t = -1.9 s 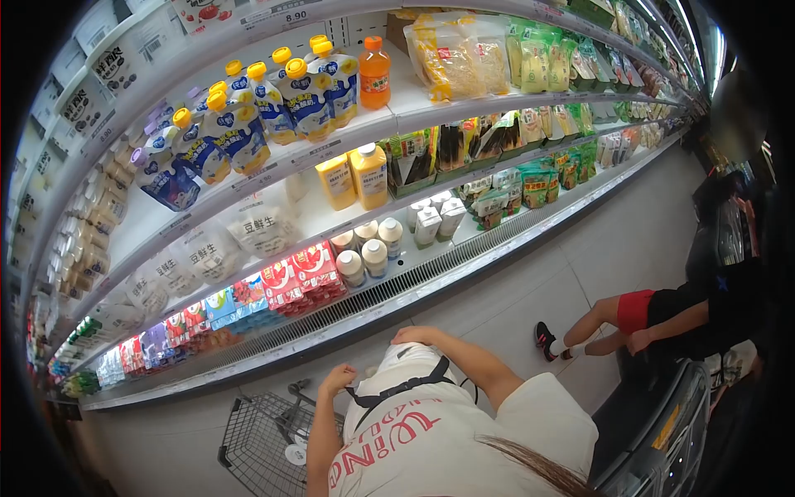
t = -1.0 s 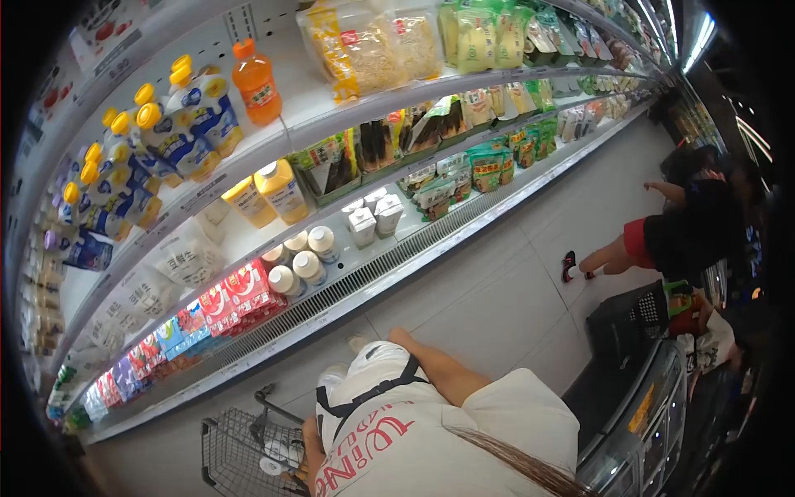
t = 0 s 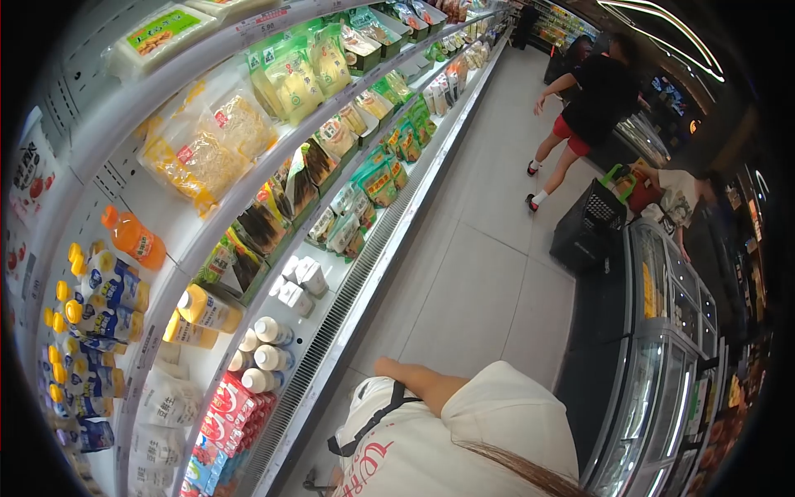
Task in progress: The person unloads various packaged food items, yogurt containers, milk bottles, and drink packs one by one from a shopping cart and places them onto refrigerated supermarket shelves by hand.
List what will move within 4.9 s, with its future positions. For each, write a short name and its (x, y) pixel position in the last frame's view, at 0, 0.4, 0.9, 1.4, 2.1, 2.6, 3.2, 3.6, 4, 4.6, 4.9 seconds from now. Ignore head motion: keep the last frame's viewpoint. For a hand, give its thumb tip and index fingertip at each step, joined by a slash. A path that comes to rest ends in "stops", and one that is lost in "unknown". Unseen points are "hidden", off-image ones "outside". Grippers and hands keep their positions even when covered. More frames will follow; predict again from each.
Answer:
gray wire shopping cart with yellow handle: (317, 487) outside outside outside hidden hidden hidden hidden hidden hidden hidden
left hand: (333, 441)/(337, 446) (338, 458)/(342, 463) outside outside outside outside outside outside outside unknown
right hand: (376, 374)/(378, 372) (379, 376)/(381, 374) (369, 376)/(370, 371) outside outside outside outside outside outside unknown

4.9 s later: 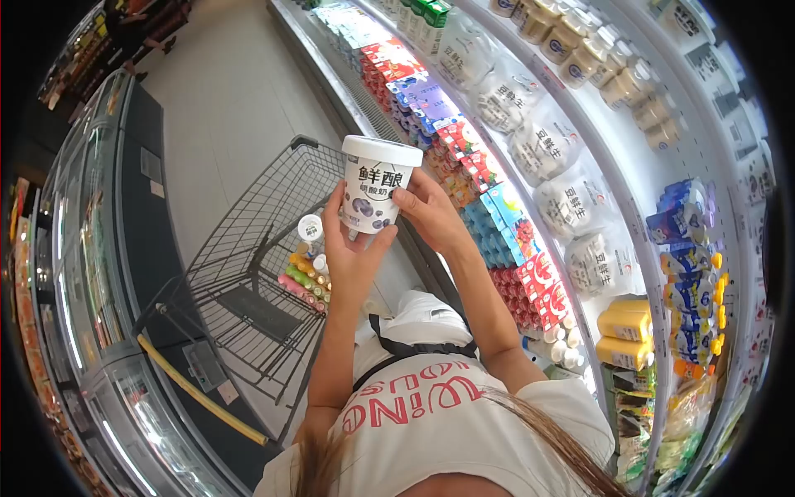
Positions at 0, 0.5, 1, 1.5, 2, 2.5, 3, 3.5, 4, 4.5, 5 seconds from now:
gray wire shopping cart with yellow handle: (267, 267) (267, 267) (267, 267) (267, 267) (267, 267) (267, 267) (267, 267) (288, 277) (262, 269) (259, 252) (259, 252)
white yogurt tub with blueberry label: (375, 184) (592, 202) hidden (742, 115) stops
white yogurt tub with yellow fruit label: (311, 229) (311, 229) (311, 229) (311, 229) (311, 229) (311, 229) (311, 229) (311, 229) (311, 229) (313, 214) (288, 184)
left hand: (393, 232)/(344, 186) (619, 276)/(617, 202) unknown
right hand: (392, 194)/(383, 168) (651, 262)/(652, 222) unknown

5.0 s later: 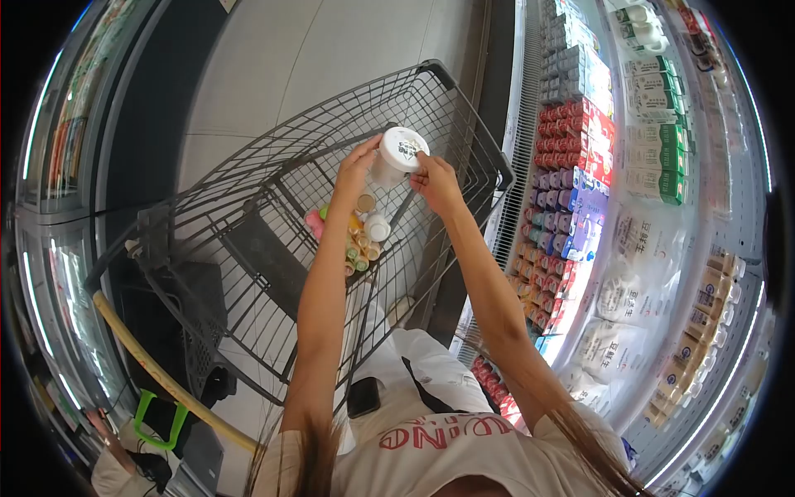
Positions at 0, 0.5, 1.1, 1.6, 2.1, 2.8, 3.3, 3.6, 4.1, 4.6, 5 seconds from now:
gray wire shopping cart with yellow handle: (311, 230) (311, 230) (311, 230) (311, 230) (311, 230) (311, 230) (311, 230) (311, 230) (311, 230) (355, 203) (333, 238)
white yogurt tub with yellow fruit label: (400, 155) (575, 214) (712, 375) (725, 396) hidden hidden hidden hidden hidden hidden hidden
left hand: (372, 153)/(381, 136) (589, 285)/(576, 180) (706, 416)/(725, 367) (714, 426)/(732, 393) unknown
right hand: (421, 153)/(415, 159) (660, 252)/(629, 254) (695, 422)/(712, 400) (712, 429)/(720, 423) unknown

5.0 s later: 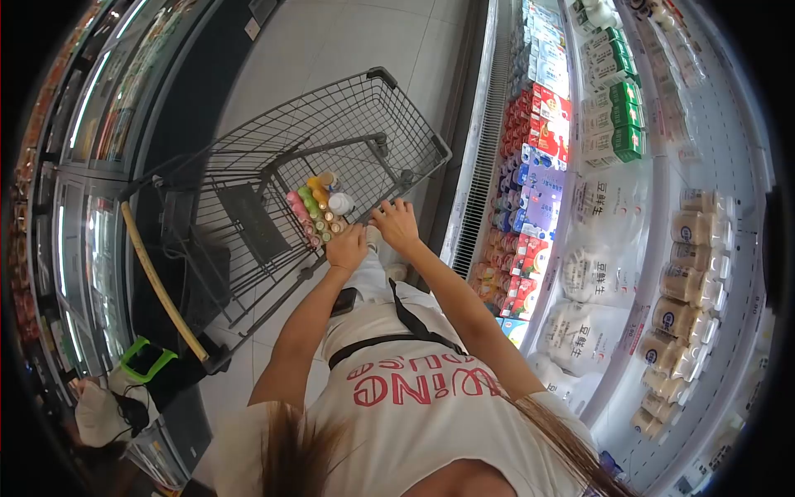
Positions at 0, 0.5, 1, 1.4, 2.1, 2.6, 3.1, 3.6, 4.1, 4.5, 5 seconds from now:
gray wire shopping cart with yellow handle: (292, 199) (288, 136) (323, 63) (347, 26) outside stops
beige drink bottle with blue label and gold cap: (328, 181) (328, 181) (328, 181) (328, 181) (328, 181) (374, 61) outside outside outside hidden hidden
left hand: (363, 229)/(361, 228) (363, 181)/(360, 181) (377, 114)/(373, 119) (396, 69)/(391, 73) (407, 17)/(403, 19) (382, 14)/(375, 5) outside outside outside unknown
right hand: (371, 223)/(378, 215) (369, 172)/(376, 166) (382, 112)/(390, 108) (400, 70)/(406, 67) (424, 21)/(425, 20) (388, 17)/(381, 12) outside outside outside unknown

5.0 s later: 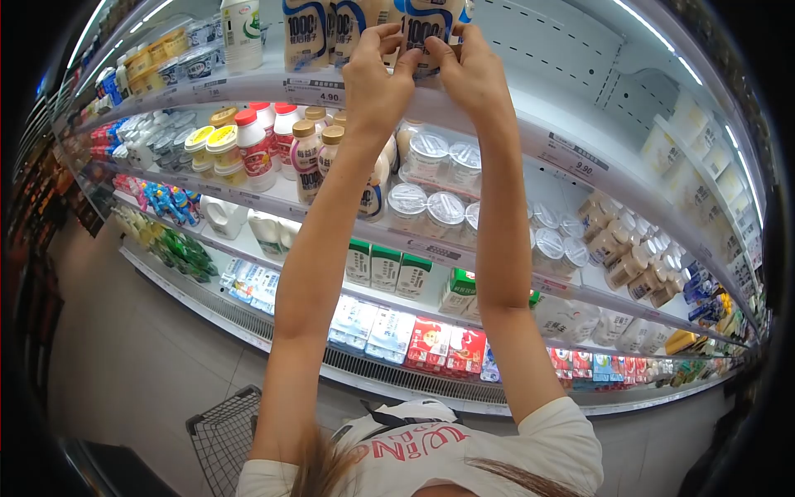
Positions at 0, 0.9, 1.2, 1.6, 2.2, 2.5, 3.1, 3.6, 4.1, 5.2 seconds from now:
gray wire shopping cart with yellow handle: (227, 441) (227, 441) outside outside (221, 494) (203, 485) (161, 433) (149, 414) (140, 406) (140, 406)
white milk bottle with black and green label: (300, 470) (300, 470) (300, 470) (300, 470) (300, 470) (300, 470) (300, 470) (300, 470) (300, 470) (183, 383)
left hand: (414, 51)/(395, 28) (307, 382)/(293, 372) (314, 476)/(307, 480) (323, 490)/(335, 493) (291, 491)/(303, 496) (262, 482)/(273, 487) (204, 430)/(212, 436) (172, 400)/(180, 406) (165, 391)/(161, 396) (147, 377)/(146, 381)
right hand: (430, 42)/(447, 35) (289, 336)/(283, 313) (299, 437)/(287, 434) (304, 457)/(299, 450) (279, 457)/(274, 450) (253, 445)/(249, 438) (200, 395)/(198, 386) (173, 367)/(172, 360) (152, 355)/(151, 350) (146, 378)/(141, 377)

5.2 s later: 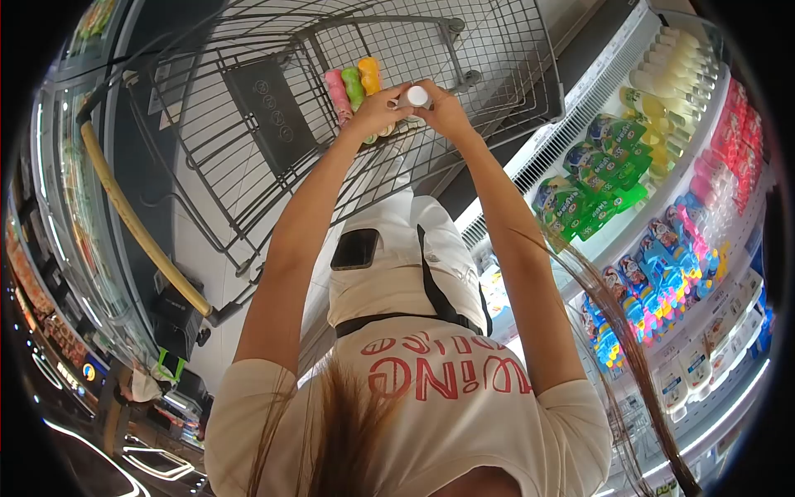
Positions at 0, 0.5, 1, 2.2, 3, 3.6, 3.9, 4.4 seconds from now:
gray wire shopping cart with yellow handle: (323, 112) (323, 112) (323, 112) (323, 112) (323, 112) (343, 137) (343, 119) (381, 35)
white milk bottle with black and green label: (414, 98) (515, 150) (630, 311) hidden (696, 469) stops
left hand: (412, 114)/(410, 88) (542, 269)/(566, 200) (604, 441)/(640, 398) unknown
right hand: (410, 110)/(416, 90) (611, 267)/(617, 230) (632, 430)/(654, 404) unknown

